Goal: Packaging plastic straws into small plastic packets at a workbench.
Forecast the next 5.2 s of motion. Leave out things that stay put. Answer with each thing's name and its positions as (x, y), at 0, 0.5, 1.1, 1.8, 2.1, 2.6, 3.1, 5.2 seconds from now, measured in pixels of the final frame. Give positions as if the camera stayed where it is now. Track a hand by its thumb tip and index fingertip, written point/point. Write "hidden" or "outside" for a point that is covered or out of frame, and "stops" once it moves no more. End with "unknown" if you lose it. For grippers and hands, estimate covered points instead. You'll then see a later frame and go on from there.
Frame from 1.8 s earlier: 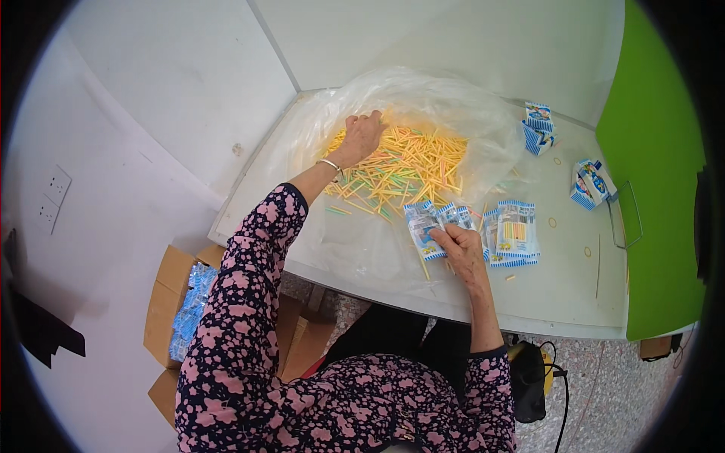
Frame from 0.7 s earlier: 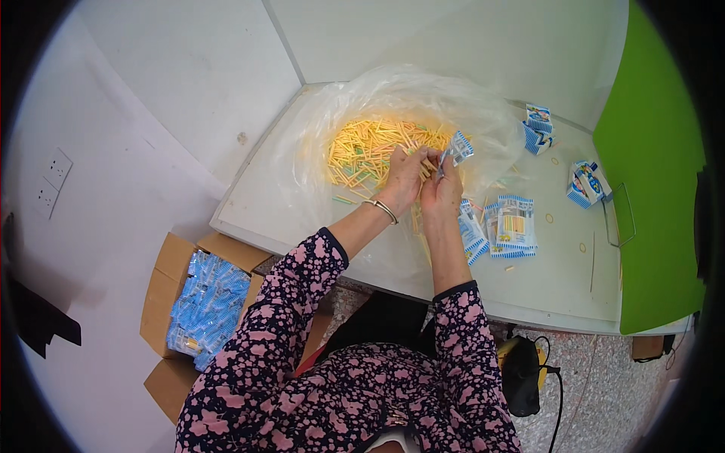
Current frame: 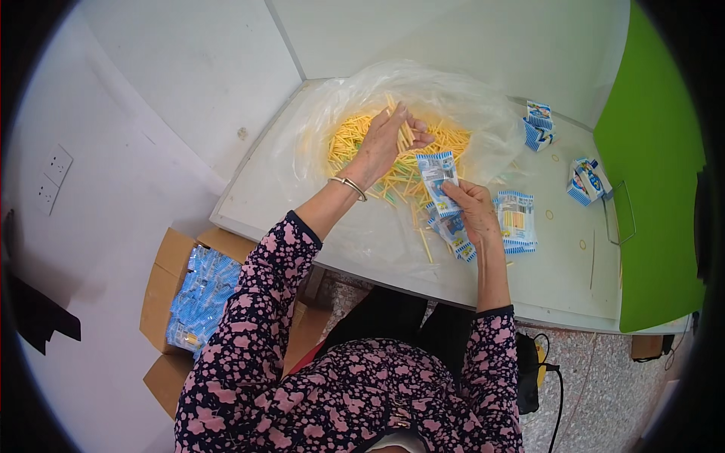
small blue-and-white plastic packet: (439, 183) (442, 196) (441, 205) (438, 202) (437, 194) (451, 189) (510, 209) hidden
stack of filled blue-and-white packets: (514, 222) (514, 222) (514, 222) (514, 222) (514, 222) (514, 222) (514, 222) (539, 232)
bunch of yellow plastic straws: (400, 123) (422, 137) (426, 156) (434, 185) (433, 198) (449, 194) (509, 214) hidden
left hand: (405, 107)/(416, 121) (427, 120)/(439, 142) (432, 141)/(443, 151) (434, 157)/(443, 165) (439, 167)/(437, 159) (454, 172)/(461, 156) (515, 192)/(516, 173) (539, 260)/(532, 205)
right hand: (446, 184)/(439, 186) (446, 198)/(439, 202) (445, 204)/(439, 211) (442, 199)/(434, 203) (444, 190)/(435, 190) (463, 183)/(451, 179) (526, 205)/(520, 205) (534, 241)/(546, 222)

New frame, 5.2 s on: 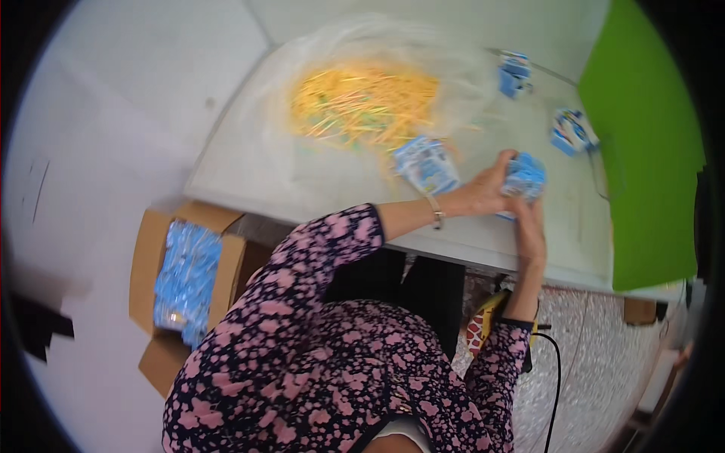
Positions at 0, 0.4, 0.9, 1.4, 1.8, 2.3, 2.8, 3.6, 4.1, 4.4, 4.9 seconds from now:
stack of filled blue-and-white packets: (522, 181) (320, 100) (148, 295) (175, 308) (173, 311) hidden hidden hidden hidden hidden hidden
pink plastic chair: (274, 361) (274, 361) (274, 361) (274, 361) (274, 361) (274, 361) (274, 361) (274, 361) (274, 361) (389, 305) (327, 327)
left hand: (524, 212)/(515, 155) (384, 140)/(359, 81) (153, 295)/(143, 286) (190, 303)/(171, 309) (179, 309)/(150, 319) (251, 314)/(232, 280) (257, 310)/(244, 280) (249, 307)/(237, 277) (268, 266)/(258, 219) (328, 234)/(367, 191) (316, 257)/(357, 227)
right hand: (519, 192)/(532, 174) (545, 191)/(554, 179) (538, 186)/(550, 168) (532, 186)/(539, 168) (522, 187)/(544, 167) (509, 188)/(534, 165) (502, 188)/(528, 165) (507, 185)/(529, 166) (396, 271)/(399, 258) (372, 281)/(387, 277) (410, 249)/(399, 239)

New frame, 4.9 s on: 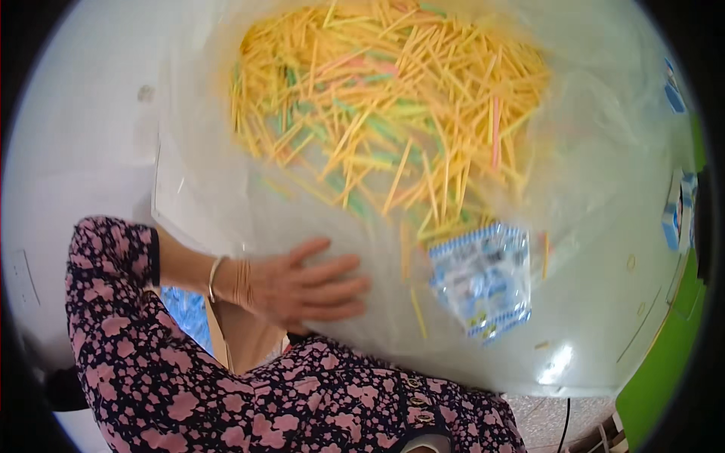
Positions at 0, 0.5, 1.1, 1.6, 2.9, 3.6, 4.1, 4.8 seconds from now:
small blue-and-white plastic packet: (485, 280) (485, 280) (485, 280) (485, 280) (484, 275) (466, 289) (467, 275) (459, 273)
pink plastic chair: (334, 321) (277, 331) (273, 330) (394, 297) (390, 345) stops
left hand: (308, 327)/(358, 306) (299, 321)/(347, 292) (296, 325)/(341, 297) (302, 311)/(343, 281) (479, 284)/(488, 257) (479, 286)/(471, 265) (510, 92)/(516, 73) (492, 86)/(499, 56)
right hand: (434, 224)/(422, 213) (408, 237)/(408, 221) (406, 219)/(415, 198) (398, 264)/(409, 242) (494, 300)/(494, 286) (476, 295)/(467, 293) (472, 297)/(478, 312) (463, 295)/(473, 311)

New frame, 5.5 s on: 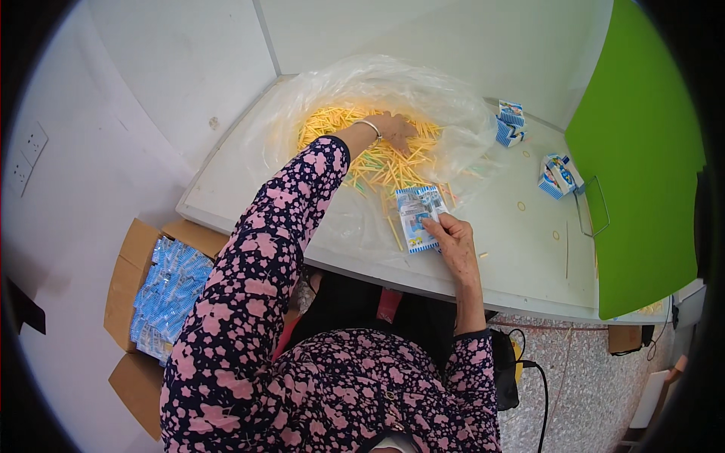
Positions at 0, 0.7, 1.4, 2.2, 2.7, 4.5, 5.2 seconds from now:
small blue-and-white plastic packet: (419, 219) (435, 173) (419, 147) (416, 196) (415, 206) (456, 182) (437, 186)
bunch of yellow plastic straws: (406, 135) (371, 114) (392, 158) (400, 128) (400, 146) (453, 187) (435, 193)
left hand: (406, 156)/(410, 135) (379, 106)/(376, 111) (392, 141)/(401, 144) (408, 114)/(426, 133) (408, 132)/(421, 150) (405, 160)/(401, 160) (391, 136)/(384, 129)
right hand: (425, 221)/(425, 231) (436, 182)/(428, 182) (423, 152)/(417, 146) (423, 201)/(416, 201) (424, 210)/(417, 213) (458, 194)/(451, 191) (444, 195)/(437, 197)

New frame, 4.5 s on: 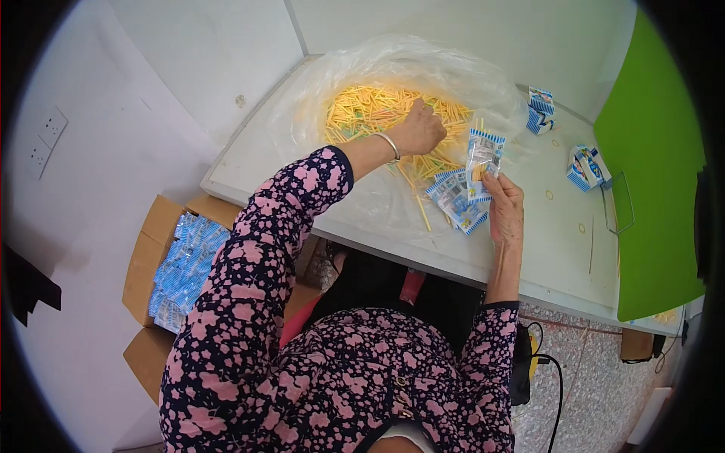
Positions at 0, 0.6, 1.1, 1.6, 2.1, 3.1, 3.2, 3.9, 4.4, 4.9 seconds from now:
small blue-and-white plastic packet: (484, 164) (466, 167) (456, 174) (456, 175) (457, 172) (454, 163) (455, 163) (497, 168) (508, 191) (510, 202)
bunch of yellow plastic straws: (481, 169) (463, 174) (455, 181) (455, 183) (456, 179) (451, 174) (452, 174) (493, 176) (508, 198) (509, 201)
a few yellow plastic straws: hidden (417, 104) (443, 105) (458, 130) hidden hidden hidden hidden hidden hidden
left hand: (433, 140)/(428, 140) (418, 115)/(411, 108) (447, 98)/(444, 110) (462, 134)/(463, 143) (459, 155)/(461, 126) (455, 156)/(457, 131) (454, 155)/(456, 130) (443, 133)/(448, 122) (417, 219)/(430, 218) (417, 174)/(425, 162)
right hand: (486, 177)/(478, 173) (472, 176)/(465, 178) (462, 181)/(455, 179) (461, 184)/(454, 179) (468, 177)/(455, 172) (456, 175)/(448, 168) (455, 175)/(447, 168) (490, 171)/(482, 172) (502, 189)/(506, 186) (467, 201)/(477, 192)

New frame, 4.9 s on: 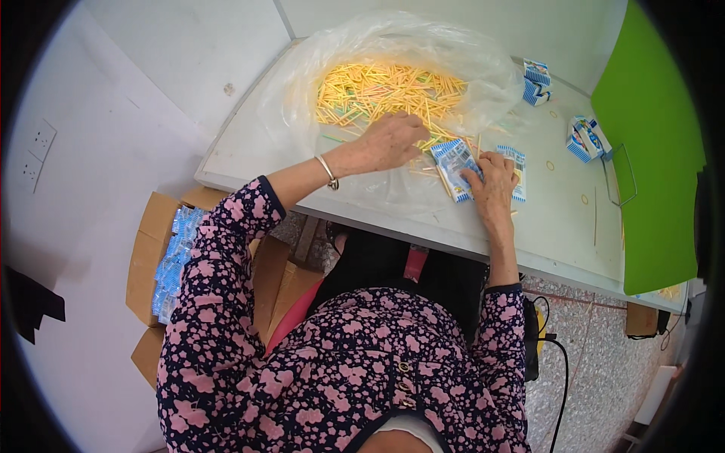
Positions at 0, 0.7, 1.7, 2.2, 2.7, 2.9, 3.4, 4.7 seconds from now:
small blue-and-white plastic packet: (457, 170) (449, 163) (436, 166) (432, 161) (435, 162) (435, 160) (469, 124) (464, 114)
bunch of yellow plastic straws: hidden hidden hidden hidden hidden (414, 90) (404, 67) (405, 74)
left hand: (415, 149)/(422, 136) (442, 151)/(444, 141) (404, 107)/(418, 96) (403, 105)/(418, 91) (405, 104)/(424, 95) (400, 103)/(412, 95) (399, 89)/(393, 84) (414, 80)/(412, 87)
right hand: (467, 175)/(477, 165) (455, 164)/(455, 164) (445, 171)/(452, 189) (433, 167)/(444, 179) (432, 168)/(438, 179) (435, 167)/(442, 178) (470, 135)/(460, 130) (467, 122)/(465, 116)

